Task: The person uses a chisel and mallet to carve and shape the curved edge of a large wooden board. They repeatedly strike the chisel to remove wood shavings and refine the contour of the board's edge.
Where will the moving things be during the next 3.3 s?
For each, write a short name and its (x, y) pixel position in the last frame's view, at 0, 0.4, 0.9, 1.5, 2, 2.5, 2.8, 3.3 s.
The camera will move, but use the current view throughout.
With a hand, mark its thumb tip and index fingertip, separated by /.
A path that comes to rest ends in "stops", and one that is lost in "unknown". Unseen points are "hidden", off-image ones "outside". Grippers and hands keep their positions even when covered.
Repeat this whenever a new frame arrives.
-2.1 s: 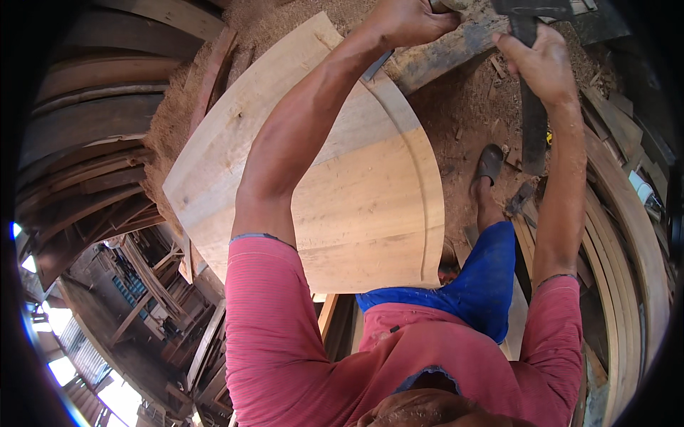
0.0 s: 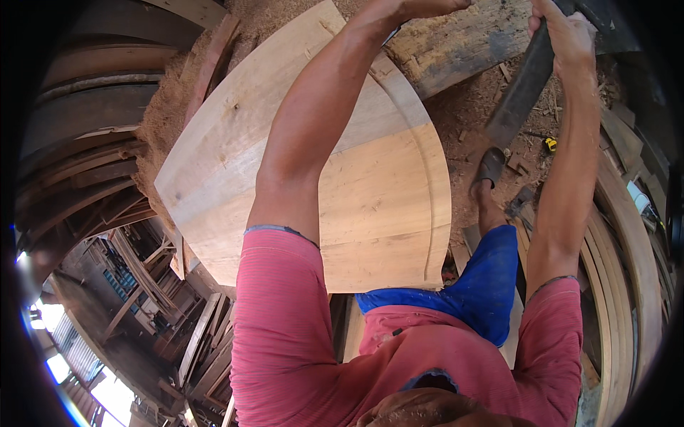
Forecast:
wood-handled chisel: (393, 32) (376, 32) (283, 42) (298, 59) (330, 38) (339, 36) (348, 51) (328, 77)
dark wooden mallet: (543, 53) (505, 108) (469, 192) (473, 210) (558, 213) (575, 315) (589, 320) (395, 54)
large curved wooden board: (321, 176) (321, 176) (296, 185) (293, 203) (281, 203) stops
left hand: outside outside (305, 53)/(287, 40) (313, 72)/(299, 59) (367, 22)/(339, 11) (376, 29)/(354, 21) (390, 63)/(372, 46) (379, 81)/(352, 55)
right hand: (527, 4)/(527, 10) (481, 107)/(481, 106) (446, 188)/(454, 178) (455, 208)/(458, 195) (510, 192)/(526, 168) (552, 297)/(593, 251) (566, 293)/(608, 249) (415, 103)/(420, 63)

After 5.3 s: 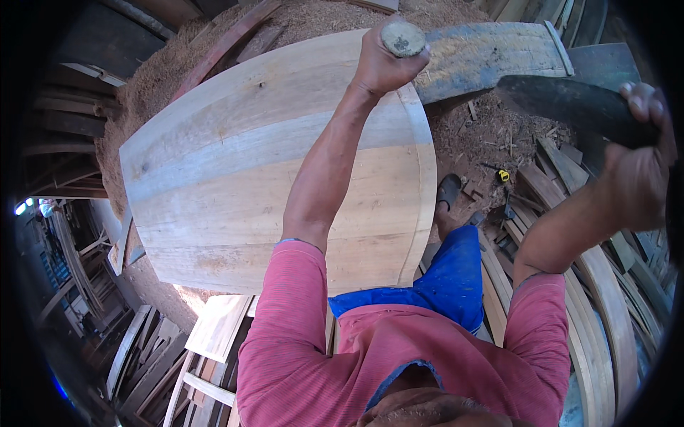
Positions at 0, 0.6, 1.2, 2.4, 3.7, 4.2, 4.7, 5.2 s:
wood-handled chisel: (402, 43) (398, 34) (399, 64) (417, 73) (400, 41) (403, 52) (395, 54) (365, 37)
dark wooden mallet: hidden (575, 96) (466, 47) (553, 138) (535, 115) (513, 94) (491, 107) (428, 230)
left hand: (430, 55)/(416, 45) (420, 43)/(413, 40) (427, 66)/(415, 55) (478, 65)/(486, 61) (453, 12)/(445, 5) (464, 35)/(464, 30) (456, 40)/(456, 38) (392, 5)/outside

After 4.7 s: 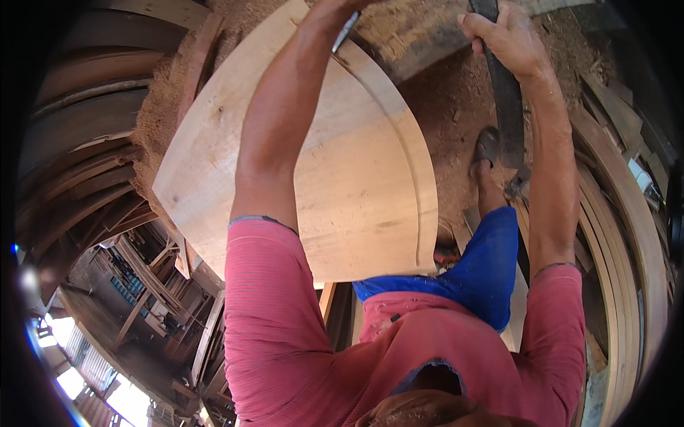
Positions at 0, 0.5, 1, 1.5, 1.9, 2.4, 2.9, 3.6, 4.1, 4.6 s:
wood-handled chisel: (348, 26) (270, 46) (255, 174) (265, 189) (253, 183) (238, 105) (315, 23) stops
dark wooden mallet: (500, 64) (451, 219) (464, 226) (456, 253) (456, 246) (485, 213) (493, 384) (499, 374) (488, 378) (492, 370)
large curved wooden board: (307, 160) (305, 157) (295, 170) (274, 208) (287, 197) (233, 262) stops
left hand: outside outside (304, 130)/(276, 96) (313, 161)/(292, 126) (311, 160)/(294, 132) (284, 117)/(265, 95) (354, 18)/(333, 5) (345, 25)/(328, 15) (339, 15)/(327, 13) (339, 19)/(326, 13)
right hand: (465, 21)/(470, 24) (438, 213)/(434, 208) (449, 218)/(449, 210) (444, 243)/(443, 236) (445, 239)/(444, 230) (467, 210)/(469, 200) (475, 392)/(520, 347) (490, 397)/(546, 339) (489, 410)/(542, 367) (498, 406)/(549, 356)

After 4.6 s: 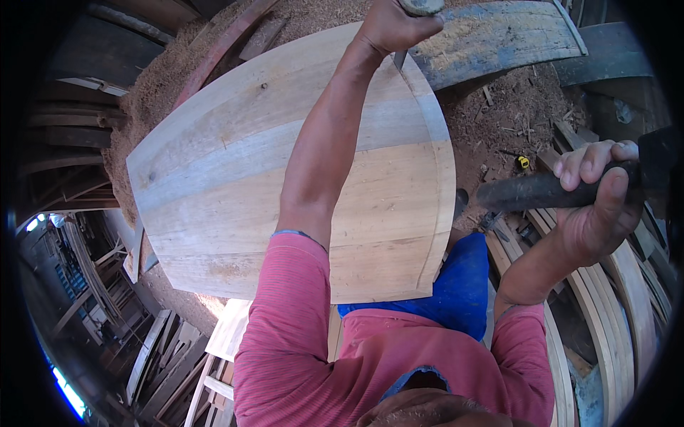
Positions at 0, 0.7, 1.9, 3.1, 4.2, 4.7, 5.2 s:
wood-handled chisel: (415, 13) (423, 30) (402, 39) (401, 38) (416, 27) (414, 22) (426, 35)
dark wooden mallet: (604, 184) (522, 48) (462, 23) (467, 34) hidden (555, 83) (641, 179)
left hand: (435, 20)/(429, 13) (444, 43)/(434, 23) (441, 52)/(433, 26) (446, 51)/(439, 30) (447, 43)/(436, 32) (445, 31)/(431, 24) (454, 47)/(441, 42)
right hand: (623, 183)/(620, 142) (490, 61)/(499, 46) (481, 57)/(491, 42) (480, 72)/(490, 47) unknown

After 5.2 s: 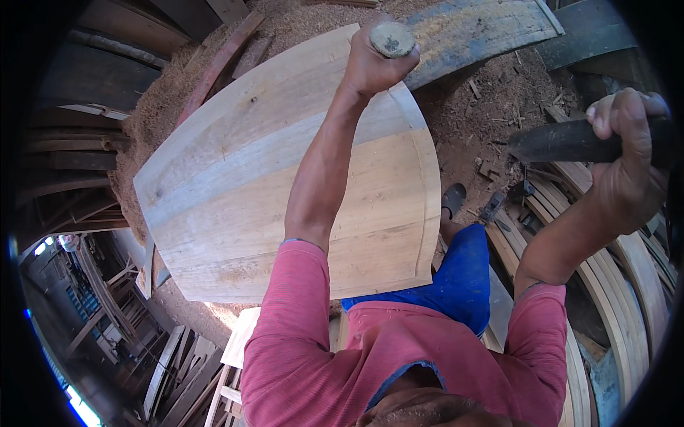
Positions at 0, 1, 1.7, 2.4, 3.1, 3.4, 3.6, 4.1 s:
wood-handled chisel: (391, 42) (406, 66) (407, 60) (405, 64) (399, 65) (385, 44) (388, 48) (396, 55)
dark wooden mallet: (604, 139) (530, 132) (531, 101) (513, 80) (498, 81) (508, 89) (518, 90) (509, 73)
left hand: (418, 49)/(406, 46) (461, 37)/(458, 37) (460, 34)/(462, 30) (461, 46)/(474, 41) (465, 47)/(483, 40) outside (438, 10)/(434, 3) (455, 30)/(457, 24)
right hand: (615, 101)/(623, 81) (508, 131)/(512, 129) (530, 66)/(533, 73) (512, 43)/(510, 50) (480, 56)/(484, 64) (498, 58)/(500, 66) (513, 60)/(514, 68) (496, 33)/(498, 29)

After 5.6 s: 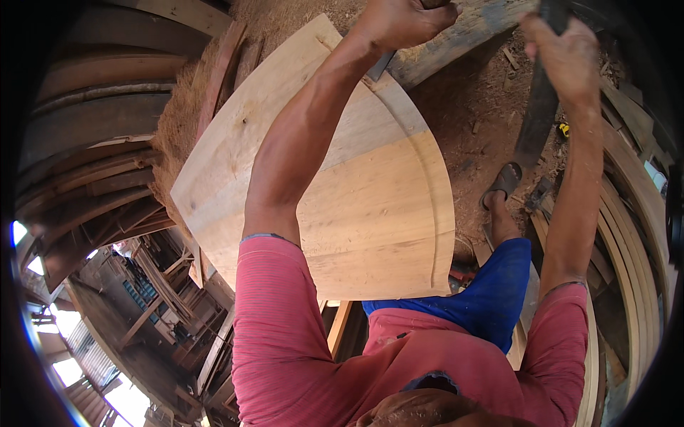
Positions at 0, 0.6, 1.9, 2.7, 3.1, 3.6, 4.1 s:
wood-handled chisel: (383, 60) (387, 60) (389, 59) (383, 60) (314, 59) (314, 22) (312, 23)
dark wooden mallet: (547, 69) (541, 69) (543, 69) (517, 58) (542, 72) (579, 121) (592, 148)
left hand: (455, 7)/outside (465, 17)/outside (458, 16)/(471, 3) (467, 19)/(485, 7) outside (340, 10)/outside (342, 11)/(323, 3)
right hand: (533, 22)/(533, 21) (516, 23)/(511, 17) (522, 16)/(522, 26) (482, 37)/(495, 48) (511, 58)/(515, 60) (556, 47)/(563, 20) (602, 68)/(600, 23)

